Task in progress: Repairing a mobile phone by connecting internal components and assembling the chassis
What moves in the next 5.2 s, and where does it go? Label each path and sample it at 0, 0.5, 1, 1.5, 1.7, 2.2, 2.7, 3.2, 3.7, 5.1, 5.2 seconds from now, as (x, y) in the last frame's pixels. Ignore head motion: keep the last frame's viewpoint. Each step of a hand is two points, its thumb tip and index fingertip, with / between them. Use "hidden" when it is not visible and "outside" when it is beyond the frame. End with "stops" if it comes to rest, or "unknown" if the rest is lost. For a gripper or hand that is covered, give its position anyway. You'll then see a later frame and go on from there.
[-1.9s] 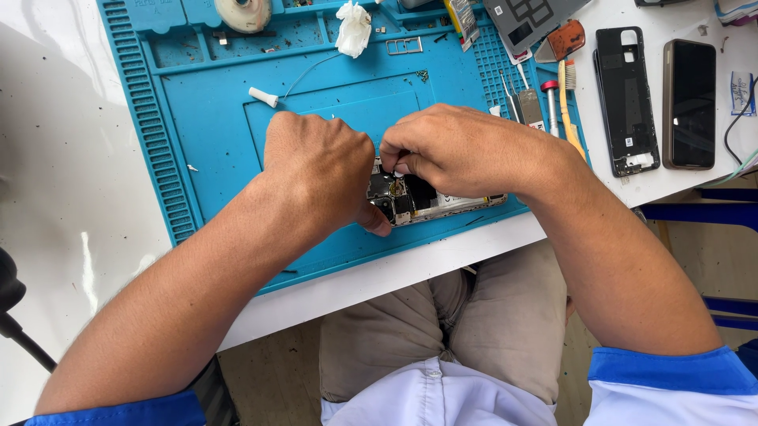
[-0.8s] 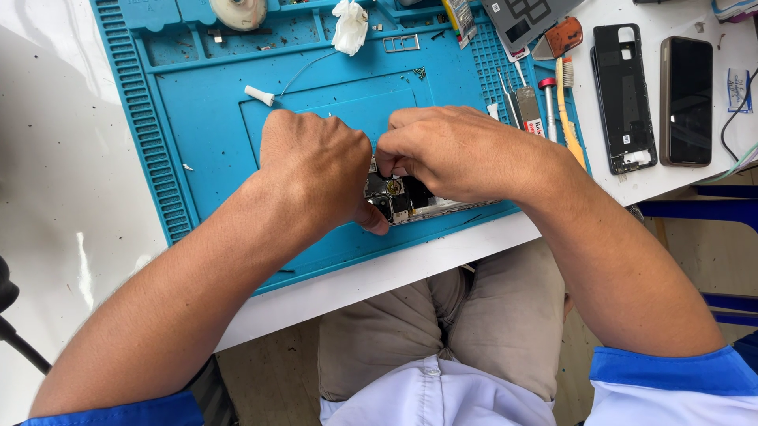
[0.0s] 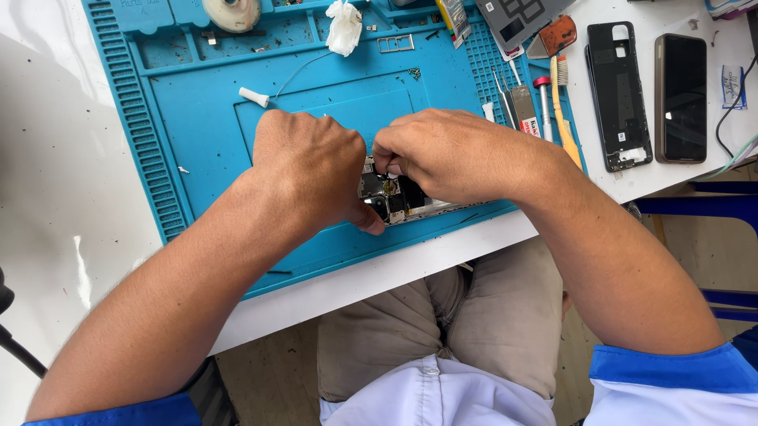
left hand: (383, 239)/(327, 187) (384, 239)/(330, 187) (380, 244)/(356, 154) stops
right hand: (397, 165)/(395, 176) (404, 161)/(396, 175) (408, 167)/(399, 177) (402, 172)/(395, 180) (403, 172)/(394, 176) (405, 167)/(398, 176) (409, 170)/(402, 177) (406, 176)/(401, 185) (406, 180)/(395, 181) (408, 183)/(410, 189) (402, 185)/(406, 188)

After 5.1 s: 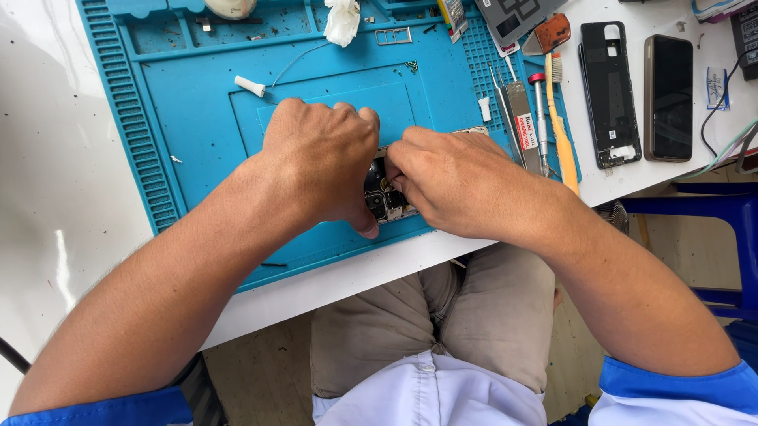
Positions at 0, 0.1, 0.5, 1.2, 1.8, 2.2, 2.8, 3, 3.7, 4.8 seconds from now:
left hand: (378, 242)/(351, 147) (378, 242)/(351, 147) (379, 243)/(351, 147) (380, 242)/(353, 147) (379, 241)/(351, 150) (379, 241)/(349, 153) (375, 234)/(361, 137) (374, 232)/(364, 136) (369, 227)/(368, 133) (369, 225)/(369, 134)
right hand: (406, 175)/(408, 182) (400, 177)/(403, 181) (398, 181)/(406, 187) (399, 177)/(398, 184) (411, 183)/(394, 187) (415, 181)/(395, 185) (418, 177)/(403, 179) (404, 171)/(404, 178) (414, 167)/(408, 169) (412, 167)/(398, 164)

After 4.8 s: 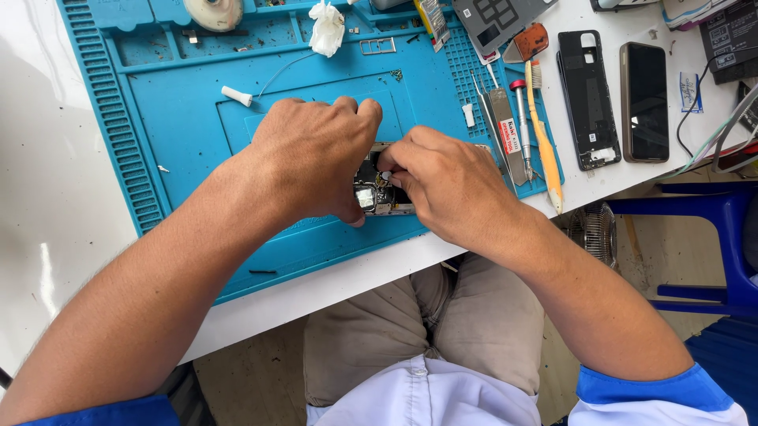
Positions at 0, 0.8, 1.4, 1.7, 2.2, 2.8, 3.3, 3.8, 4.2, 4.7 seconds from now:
opened smartphone with black screen: (415, 179) (418, 176) (399, 174) (418, 173) (419, 174) (453, 170) (466, 166) (418, 78) (416, 82) (413, 80)
small round vibration motor with flex tab: (386, 176) hidden hidden hidden (427, 118) (449, 125) stops
left hand: (359, 230)/(357, 140) (355, 230)/(348, 149) (343, 221)/(330, 147) (366, 228)/(347, 148) (361, 222)/(365, 140) (391, 155)/(392, 139) (435, 128)/(443, 127) (433, 98)/(421, 114) (439, 112)/(418, 115) (428, 118)/(409, 115)
right hand: (400, 172)/(386, 169) (404, 168)/(401, 166) (395, 173)/(402, 167) (396, 173)/(401, 169) (441, 117)/(440, 106) (477, 212)/(467, 174) (543, 142)/(511, 143) (442, 192)/(435, 161) (437, 185)/(433, 174) (435, 180)/(431, 172)

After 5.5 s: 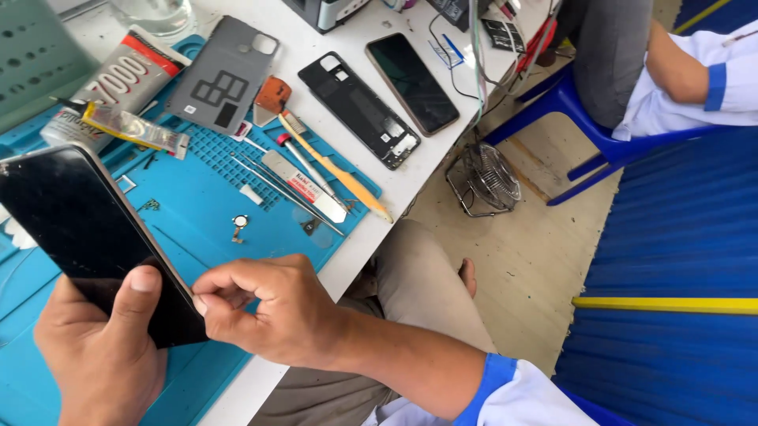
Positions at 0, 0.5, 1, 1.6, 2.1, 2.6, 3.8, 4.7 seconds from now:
opened smartphone with black screen: (101, 243) (151, 258) (165, 261) (167, 262) (176, 260) (192, 267) (236, 301) (234, 297)
left hand: (146, 271)/(128, 277) (192, 280)/(173, 275) (200, 288)/(186, 274) (201, 288)/(187, 272) (209, 290)/(189, 280) (219, 296)/(202, 273) (189, 337)/(208, 325) (231, 333)/(226, 324)
right hand: (203, 299)/(198, 294) (218, 264)/(205, 194) (215, 236)/(189, 156) (213, 205)/(185, 153) (216, 180)/(189, 134) (246, 173)/(223, 164) (296, 231)/(232, 212) (285, 223)/(230, 212)

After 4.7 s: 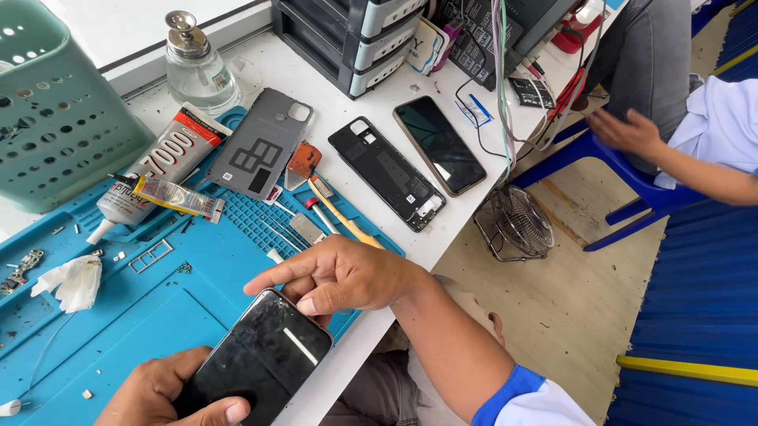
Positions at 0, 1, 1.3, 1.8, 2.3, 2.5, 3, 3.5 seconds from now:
opened smartphone with black screen: (249, 369) (252, 362) (259, 375) (249, 387) stops
right hand: (301, 305)/(250, 289) (296, 302)/(251, 287) (299, 304)/(257, 290) (296, 331)/(250, 314) (299, 341)/(256, 317) (300, 340)/(258, 317) (299, 338)/(255, 316) (304, 343)/(253, 313)

